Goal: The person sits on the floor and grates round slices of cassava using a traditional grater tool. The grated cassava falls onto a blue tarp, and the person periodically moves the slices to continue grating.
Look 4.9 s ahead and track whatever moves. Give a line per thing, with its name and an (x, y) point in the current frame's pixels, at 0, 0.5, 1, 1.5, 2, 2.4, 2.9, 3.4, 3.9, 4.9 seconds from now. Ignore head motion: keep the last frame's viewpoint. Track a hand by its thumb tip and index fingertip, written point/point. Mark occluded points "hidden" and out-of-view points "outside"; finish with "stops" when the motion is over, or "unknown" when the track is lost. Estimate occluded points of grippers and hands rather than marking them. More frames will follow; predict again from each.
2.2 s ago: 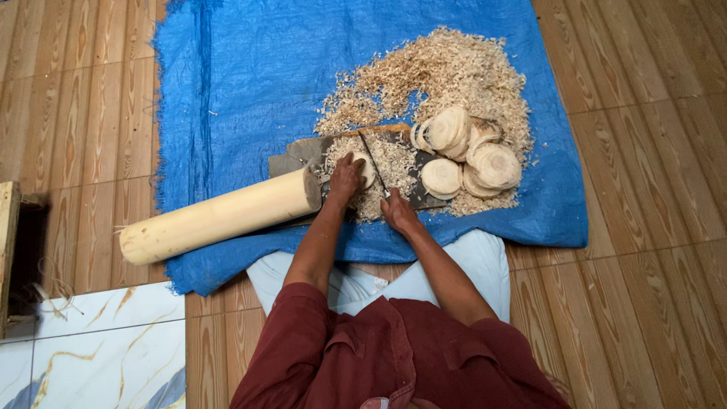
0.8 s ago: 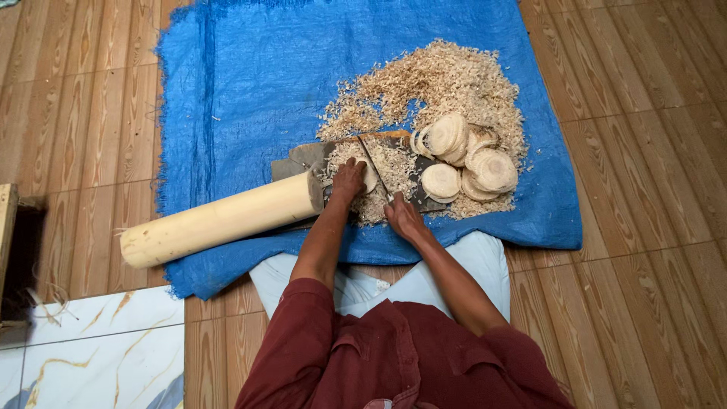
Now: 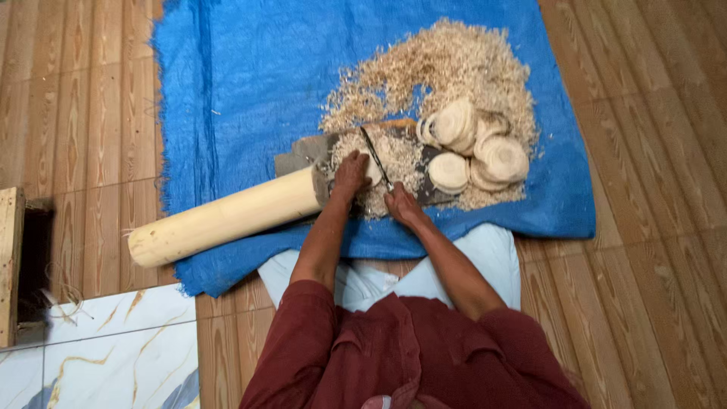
long dark-bladed knife: (377, 160) (389, 182) (379, 165) (385, 181) (379, 169) (385, 184) (375, 165) (383, 183) (375, 166) (370, 163)
right hand: (386, 195)/(396, 191) (402, 218)/(411, 209) (388, 199)/(399, 194) (393, 215)/(404, 203) (389, 200)/(399, 197) (397, 222)/(407, 212) (383, 200)/(393, 194) (396, 221)/(405, 214) (383, 199)/(393, 193) (380, 199)/(390, 191)

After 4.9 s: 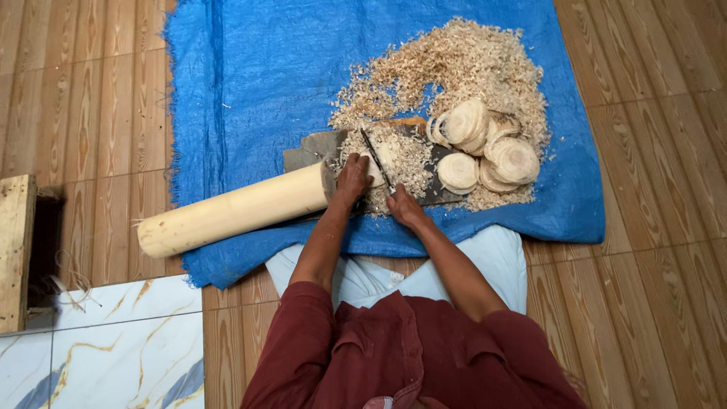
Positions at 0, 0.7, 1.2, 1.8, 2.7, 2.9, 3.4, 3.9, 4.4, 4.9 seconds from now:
long dark-bladed knife: (378, 162) (381, 171) (378, 172) (383, 179) (385, 188) (377, 173) (373, 172) (374, 177) (369, 173) (372, 179)
right hand: (388, 198)/(398, 191) (390, 206)/(401, 200) (391, 209)/(401, 203) (398, 221)/(408, 213) (398, 226)/(408, 218) (388, 211)/(398, 207) stops

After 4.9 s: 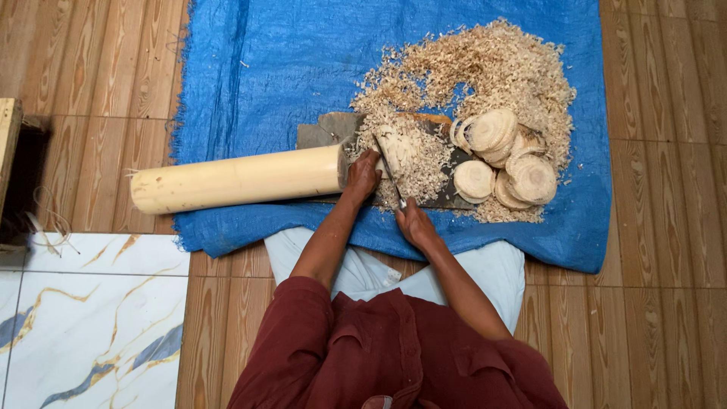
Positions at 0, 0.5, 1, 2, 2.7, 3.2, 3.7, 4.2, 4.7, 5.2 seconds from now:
long dark-bladed knife: (390, 173) (388, 167) (392, 187) (390, 184) (386, 166) (380, 162) (387, 176) (381, 168) (423, 156) (425, 159)
small stack of pale round cassava slices: (389, 158) (387, 159) (386, 159) (387, 157) (388, 157) (388, 156) (389, 155) (390, 152) (395, 148) (401, 147)
left hand: (379, 172)/(378, 156) (375, 167)/(377, 161) (372, 168)/(375, 158) (372, 168)/(373, 164) (372, 168)/(373, 164) (375, 171)/(373, 161) (374, 168)/(370, 159) (373, 164)/(370, 157) (407, 151)/(373, 135) (415, 162)/(390, 134)
right hand: (398, 211)/(408, 206) (399, 202)/(408, 194) (403, 229)/(414, 223) (401, 225)/(412, 215) (394, 207)/(403, 201) (386, 201)/(397, 195) (397, 218)/(407, 211) (387, 205)/(398, 200) (426, 201)/(436, 193) (425, 199)/(435, 188)

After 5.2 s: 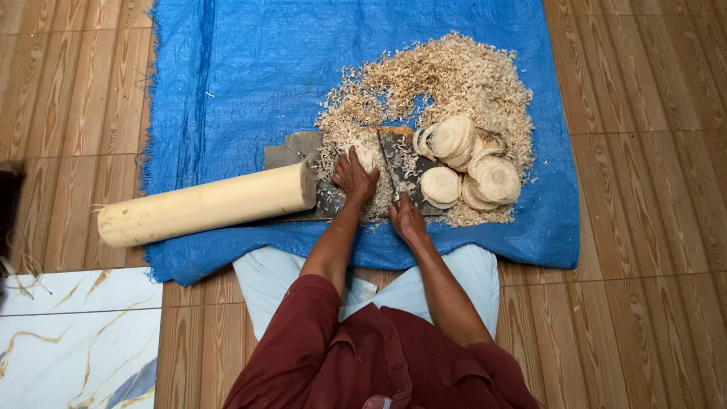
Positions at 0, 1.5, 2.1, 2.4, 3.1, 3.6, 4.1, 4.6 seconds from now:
long dark-bladed knife: (387, 168) (377, 156) (371, 175) (366, 178) (365, 175) (362, 180) (363, 168) (363, 162)
small stack of pale round cassava slices: (363, 159) (359, 172) (358, 176) (358, 178) stops
left hand: (378, 172)/(351, 147) (367, 189)/(355, 166) (366, 186)/(352, 164) (364, 189)/(353, 166) (359, 189)/(344, 167) stops
right hand: (391, 208)/(400, 196) (382, 212)/(391, 202) (378, 215)/(390, 208) (372, 218)/(386, 213) stops

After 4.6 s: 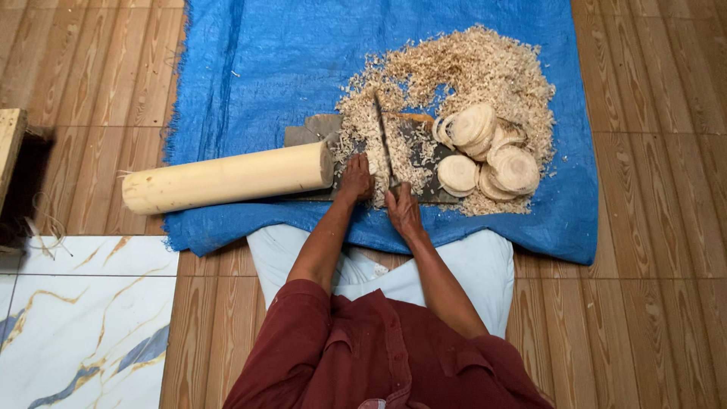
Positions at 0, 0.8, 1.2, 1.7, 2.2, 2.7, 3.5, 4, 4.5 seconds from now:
long dark-bladed knife: (384, 141) (375, 163) (376, 152) (373, 162) (383, 159) (389, 135) (374, 162) (378, 135) (377, 154)

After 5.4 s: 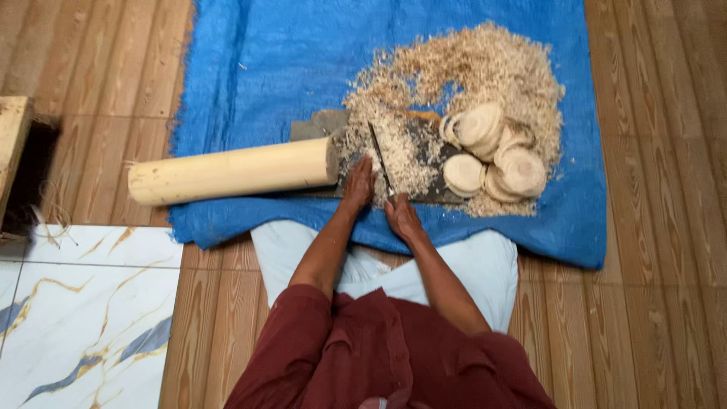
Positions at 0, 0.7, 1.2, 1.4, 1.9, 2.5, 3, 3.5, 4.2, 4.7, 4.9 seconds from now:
long dark-bladed knife: (381, 160) (379, 162) (375, 163) (375, 162) (392, 156) (384, 142) (379, 144) (379, 163) (385, 159) (379, 159) (378, 160)

